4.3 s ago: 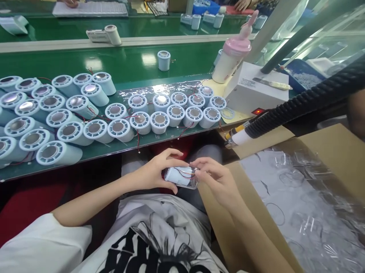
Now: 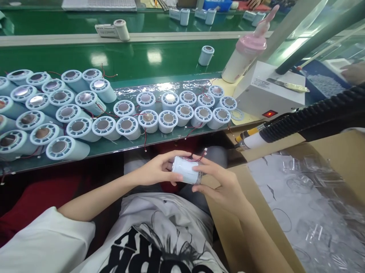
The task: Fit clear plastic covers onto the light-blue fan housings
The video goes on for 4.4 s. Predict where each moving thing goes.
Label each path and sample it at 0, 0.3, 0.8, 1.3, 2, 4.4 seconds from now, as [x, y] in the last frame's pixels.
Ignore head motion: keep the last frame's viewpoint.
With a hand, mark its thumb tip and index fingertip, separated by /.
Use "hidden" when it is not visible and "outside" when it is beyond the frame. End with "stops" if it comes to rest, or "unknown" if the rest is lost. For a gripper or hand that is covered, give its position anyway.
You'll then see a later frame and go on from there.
light-blue fan housing: [185, 170] [188, 174] [189, 176] [188, 176] [188, 176] [197, 39]
light-blue fan housing: [215, 94] [215, 94] [215, 94] [215, 94] [215, 94] [219, 54]
clear plastic cover: [191, 171] [192, 175] [193, 177] [192, 177] [193, 177] [197, 41]
left hand: [184, 180]/[192, 155] [182, 193]/[196, 157] [181, 195]/[195, 159] [180, 194]/[195, 159] [183, 191]/[193, 161] [218, 48]/[212, 65]
right hand: [193, 186]/[192, 168] [195, 191]/[197, 167] [199, 182]/[198, 167] [202, 165]/[196, 169] [209, 165]/[189, 171] [297, 180]/[285, 171]

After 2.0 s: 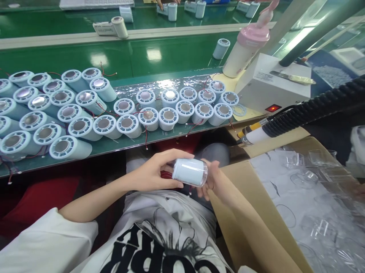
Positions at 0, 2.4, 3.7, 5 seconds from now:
light-blue fan housing: [189, 172] [195, 31] stops
light-blue fan housing: [216, 89] [228, 36] [202, 167] [201, 172]
clear plastic cover: [193, 173] [195, 33] stops
clear plastic cover: hidden [315, 165] [210, 168] [206, 173]
left hand: [184, 188]/[194, 158] [217, 40]/[212, 59] [203, 183]/[208, 155] [191, 191]/[209, 155]
right hand: [211, 162]/[190, 168] [302, 175]/[289, 167] [224, 166]/[219, 173] [215, 176]/[213, 163]

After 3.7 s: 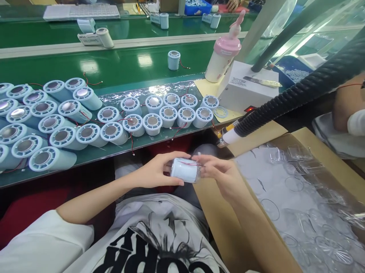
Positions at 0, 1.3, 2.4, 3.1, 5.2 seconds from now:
light-blue fan housing: [184, 170] [181, 175] [180, 171] [182, 174] [181, 60]
light-blue fan housing: [209, 103] [209, 103] [209, 103] [209, 103] [184, 123]
clear plastic cover: [190, 171] [186, 176] [185, 172] [186, 175] [181, 62]
left hand: [185, 186]/[191, 158] [173, 195]/[189, 158] [178, 188]/[185, 156] [177, 186]/[187, 156] [190, 118]/[189, 132]
right hand: [201, 168]/[199, 174] [194, 178]/[194, 165] [195, 175]/[195, 158] [189, 186]/[185, 162] [215, 179]/[208, 159]

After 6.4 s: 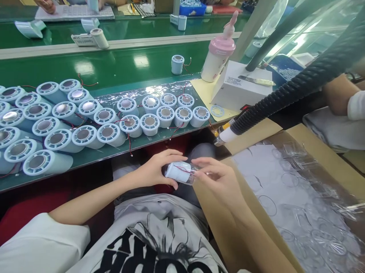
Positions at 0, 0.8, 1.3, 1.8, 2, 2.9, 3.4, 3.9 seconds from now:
light-blue fan housing: [179, 172] [179, 174] [180, 176] [179, 178] [179, 179] [207, 148] [197, 157] [195, 160]
clear plastic cover: [189, 174] [185, 175] [185, 177] [183, 179] [184, 179] [211, 154] [209, 166] [205, 168]
left hand: [179, 190]/[188, 160] [176, 192]/[186, 158] [173, 196]/[187, 159] [171, 196]/[185, 161] [171, 197]/[185, 162] [209, 153]/[211, 138] [194, 165]/[200, 148] [188, 166]/[196, 165]
right hand: [195, 171]/[192, 177] [188, 190]/[188, 169] [190, 185]/[190, 167] [191, 170]/[188, 169] [193, 164]/[188, 172] [214, 146]/[201, 148] [213, 152]/[204, 163] [206, 154]/[198, 167]

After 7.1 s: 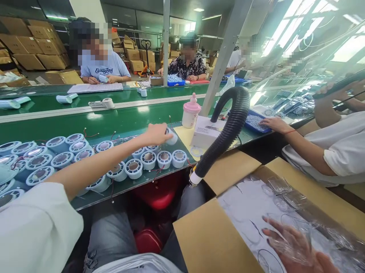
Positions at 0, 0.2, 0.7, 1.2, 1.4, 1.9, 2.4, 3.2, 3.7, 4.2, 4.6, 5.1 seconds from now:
light-blue fan housing: [171, 136] [161, 161] [160, 222] [169, 220] [168, 220] [168, 220] [187, 190] [174, 207] [171, 212] [166, 220] [164, 226] [163, 229]
clear plastic cover: hidden [215, 226] [182, 227] [178, 222] [177, 223] [176, 222] [193, 195] [182, 214] [179, 216] [174, 224] [172, 228] [171, 232]
left hand: [171, 136]/[167, 135] [163, 150]/[168, 162] [171, 224]/[173, 212] [170, 242]/[179, 205] [169, 236]/[177, 203] [166, 239]/[178, 197] [187, 192]/[190, 178] [173, 206]/[175, 192] [166, 229]/[173, 197] [159, 244]/[174, 204] [156, 251]/[174, 209] [154, 257]/[173, 211]
right hand: [294, 234]/[267, 222] [215, 229]/[207, 207] [176, 230]/[177, 233] [184, 217]/[184, 223] [181, 236]/[177, 216] [178, 239]/[182, 212] [187, 205]/[197, 193] [183, 225]/[179, 213] [180, 230]/[181, 209] [175, 243]/[178, 216] [175, 247]/[178, 215] [177, 230]/[178, 220]

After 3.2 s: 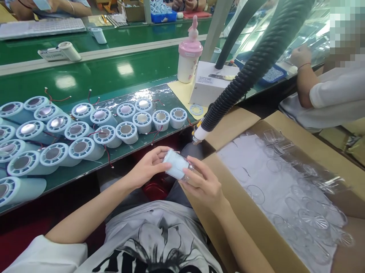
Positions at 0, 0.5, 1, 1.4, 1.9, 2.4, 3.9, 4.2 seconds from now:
light-blue fan housing: [176, 164] [174, 169] [171, 177] [170, 182] stops
clear plastic cover: [184, 169] [181, 172] [176, 179] [175, 183] [174, 185] stops
left hand: [174, 164]/[174, 151] [169, 184]/[172, 156] [164, 197]/[175, 162] [162, 202]/[175, 166] [160, 207]/[175, 168] [160, 207]/[175, 169] [161, 201]/[172, 164] [167, 206]/[172, 169]
right hand: [184, 178]/[181, 169] [182, 182]/[183, 165] [178, 193]/[180, 172] [179, 196]/[179, 170] [181, 183]/[180, 175] [181, 171]/[178, 182] [181, 193]/[169, 184] [181, 205]/[186, 158]

